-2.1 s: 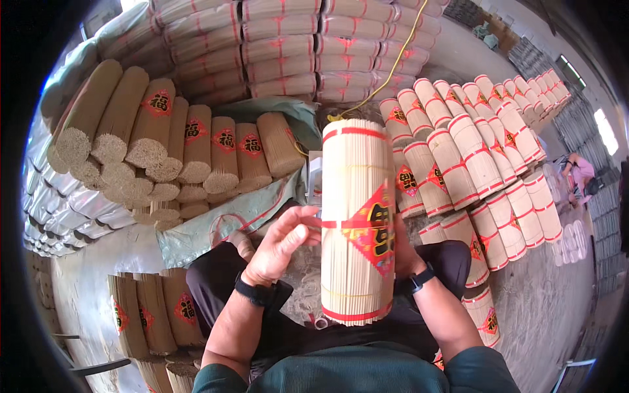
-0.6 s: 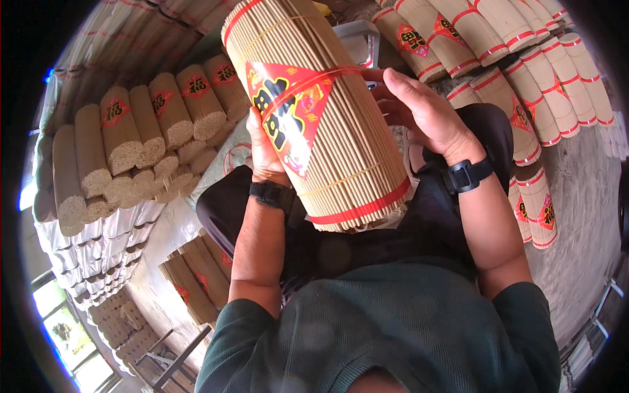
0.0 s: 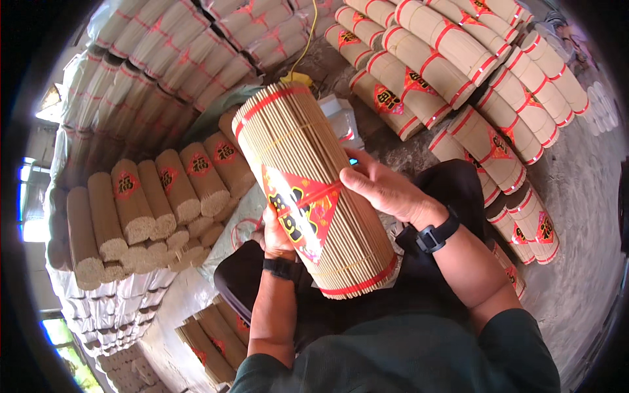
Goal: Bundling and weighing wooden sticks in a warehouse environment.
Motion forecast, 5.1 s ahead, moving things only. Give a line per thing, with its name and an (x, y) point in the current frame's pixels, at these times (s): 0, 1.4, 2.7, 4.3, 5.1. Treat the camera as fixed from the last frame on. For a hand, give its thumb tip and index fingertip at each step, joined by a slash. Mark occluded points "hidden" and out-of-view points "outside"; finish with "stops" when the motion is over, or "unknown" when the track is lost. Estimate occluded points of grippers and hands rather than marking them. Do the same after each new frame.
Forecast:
stick bundle with red diamond label: (313, 192) (517, 138) (522, 159) (323, 234) (302, 219)
left hand: (262, 206)/(291, 183) (263, 178)/(289, 166) (312, 158)/(326, 149) (310, 251)/(298, 221) (301, 246)/(287, 216)
right hand: (346, 174)/(338, 155) (562, 161)/(538, 133) (559, 173)/(539, 155) (330, 225)/(319, 225) (321, 185)/(314, 193)

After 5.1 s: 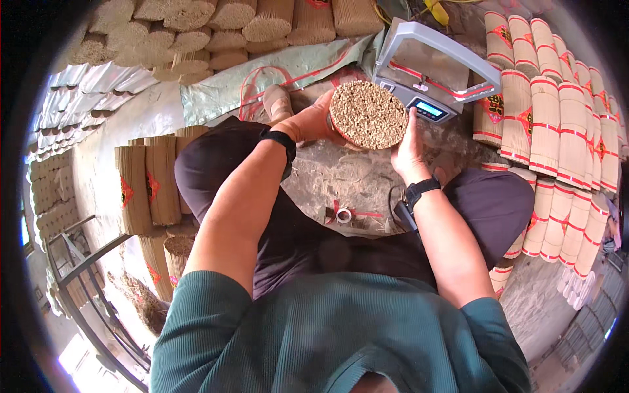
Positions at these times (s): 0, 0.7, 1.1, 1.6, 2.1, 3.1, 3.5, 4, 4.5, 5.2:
left hand: (345, 140)/(351, 101) (352, 138)/(357, 104) (343, 157)/(341, 104) (350, 144)/(349, 154) (352, 141)/(357, 148) (353, 141)/(359, 148) (352, 141)/(358, 147) (343, 132)/(347, 139) (342, 132)/(347, 139) (339, 128)/(344, 140)
right hand: (416, 108)/(393, 105) (417, 99)/(386, 100) (427, 102)/(396, 102) (388, 157)/(386, 160) (381, 149)/(382, 148) (375, 149)/(371, 149) stops

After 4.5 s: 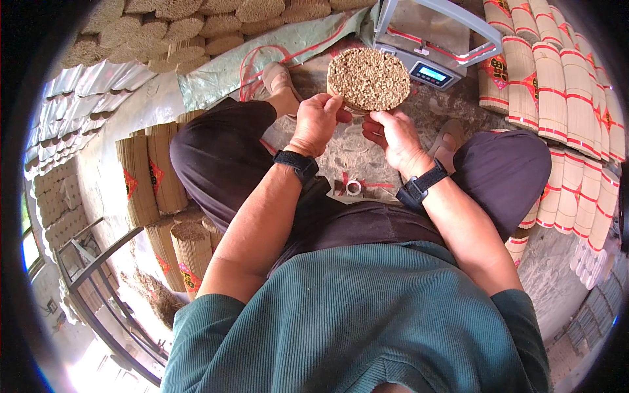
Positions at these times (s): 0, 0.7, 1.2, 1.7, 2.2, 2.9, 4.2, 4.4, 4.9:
stick bundle with red diamond label: (368, 82) (368, 81) (367, 81) (368, 81) (368, 81) (376, 82) (338, 85) (335, 86) (330, 90)
left hand: (340, 97)/(346, 105) (336, 93)/(343, 106) (335, 94)/(341, 108) (336, 94)/(342, 106) (334, 95)/(340, 108) (344, 95)/(350, 107) (222, 1)/(242, 16) (231, 4)/(248, 19) (247, 1)/(262, 10)
right hand: (373, 112)/(370, 110) (373, 112)/(369, 109) (372, 112)/(368, 110) (379, 113)/(378, 112) (390, 109)/(388, 108) (426, 99)/(423, 105) (347, 103)/(330, 66) (345, 105)/(325, 70) (337, 101)/(316, 71)

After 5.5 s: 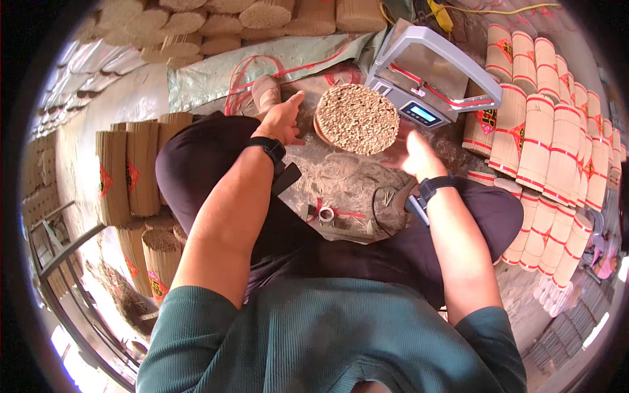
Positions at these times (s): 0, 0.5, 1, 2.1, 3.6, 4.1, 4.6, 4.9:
stick bundle with red diamond label: (356, 120) (347, 132) (403, 113) (516, 263) (524, 235) stops
left hand: (301, 95)/(295, 108) (316, 99)/(335, 100) (282, 132)/(269, 40) (365, 104)/(372, 82) (413, 113)/(412, 102) (128, 170)/(131, 161) (136, 270)/(136, 268) (148, 260)/(151, 259)
right hand: (397, 117)/(384, 122) (378, 111)/(355, 114) (478, 139)/(434, 78) (516, 283)/(516, 262) (500, 221)/(493, 214) (583, 236)/(567, 181) (71, 344)/(84, 245) (121, 289)/(125, 280)

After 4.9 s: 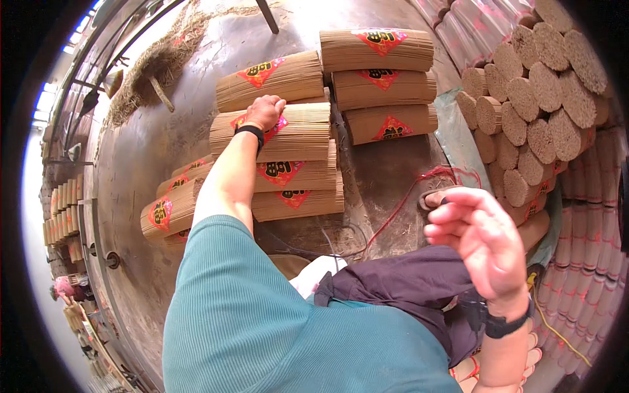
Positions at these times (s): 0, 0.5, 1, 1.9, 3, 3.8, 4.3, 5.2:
stick bundle with red diamond label: (270, 132) (270, 145) (264, 173) (269, 132) (524, 296) (515, 312) (494, 308) (467, 314)
left hand: (284, 100)/(280, 102) (285, 119)/(281, 118) (252, 170)/(224, 166) (249, 165)/(285, 136) (527, 267)/(529, 275) (520, 263)/(530, 295) (520, 279)/(507, 296) (487, 316)/(478, 306)
right hand: (476, 216)/(452, 194) (349, 156)/(356, 140) (288, 162)/(297, 126) (330, 217)/(315, 151) (547, 331)/(544, 302) (510, 331)/(541, 304) (514, 344)/(517, 340) (476, 332)/(472, 318)

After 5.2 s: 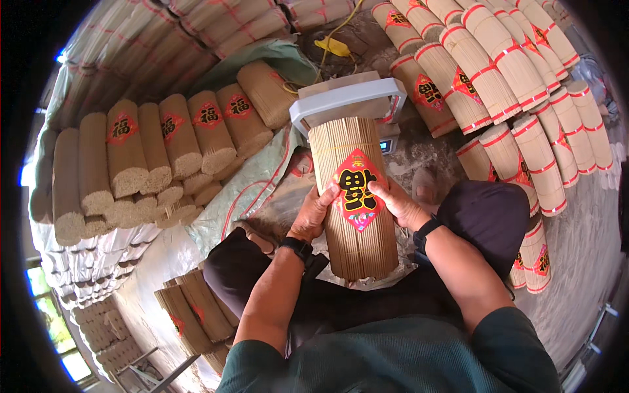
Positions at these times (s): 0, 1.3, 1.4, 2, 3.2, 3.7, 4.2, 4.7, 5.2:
stick bundle with red diamond label: (354, 198) (361, 178) (361, 178) (366, 175) (362, 175) (353, 134) stops
left hand: (337, 187)/(343, 179) (341, 164)/(347, 161) (341, 164)/(347, 161) (348, 177)/(359, 178) (352, 184)/(357, 180) (340, 141)/(347, 143) (340, 136)/(346, 140) stops
right hand: (370, 183)/(362, 177) (372, 158)/(365, 162) (373, 158)/(365, 163) (382, 167)/(375, 171) (372, 180)/(373, 166) (361, 135)/(365, 127) (358, 129)/(364, 121) (359, 133)/(361, 129) (363, 134)/(370, 131)

